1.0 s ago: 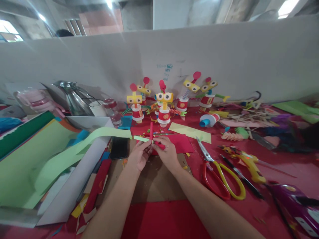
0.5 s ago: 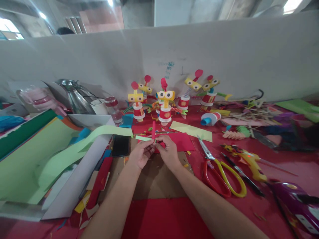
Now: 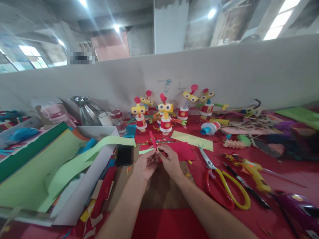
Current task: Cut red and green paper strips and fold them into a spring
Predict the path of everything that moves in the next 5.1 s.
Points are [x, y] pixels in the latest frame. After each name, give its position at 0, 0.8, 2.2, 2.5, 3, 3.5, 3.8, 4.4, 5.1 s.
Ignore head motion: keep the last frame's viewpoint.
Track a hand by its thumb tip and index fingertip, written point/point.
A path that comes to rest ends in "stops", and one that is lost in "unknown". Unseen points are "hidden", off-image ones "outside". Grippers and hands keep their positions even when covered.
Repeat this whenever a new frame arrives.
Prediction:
light green paper strip: [146, 151] [145, 152] [147, 149] [146, 149] [148, 149] [152, 154] [161, 156] [160, 152] [165, 150]
red paper strip: [153, 140] [156, 150] [159, 141] [158, 142] [159, 145] [158, 145] [157, 146] [153, 141] [155, 145]

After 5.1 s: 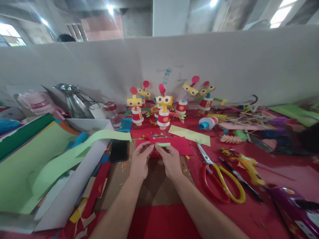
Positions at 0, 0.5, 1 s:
right hand: [156, 146]/[156, 144] [158, 146]/[157, 151] [162, 143]/[160, 148]

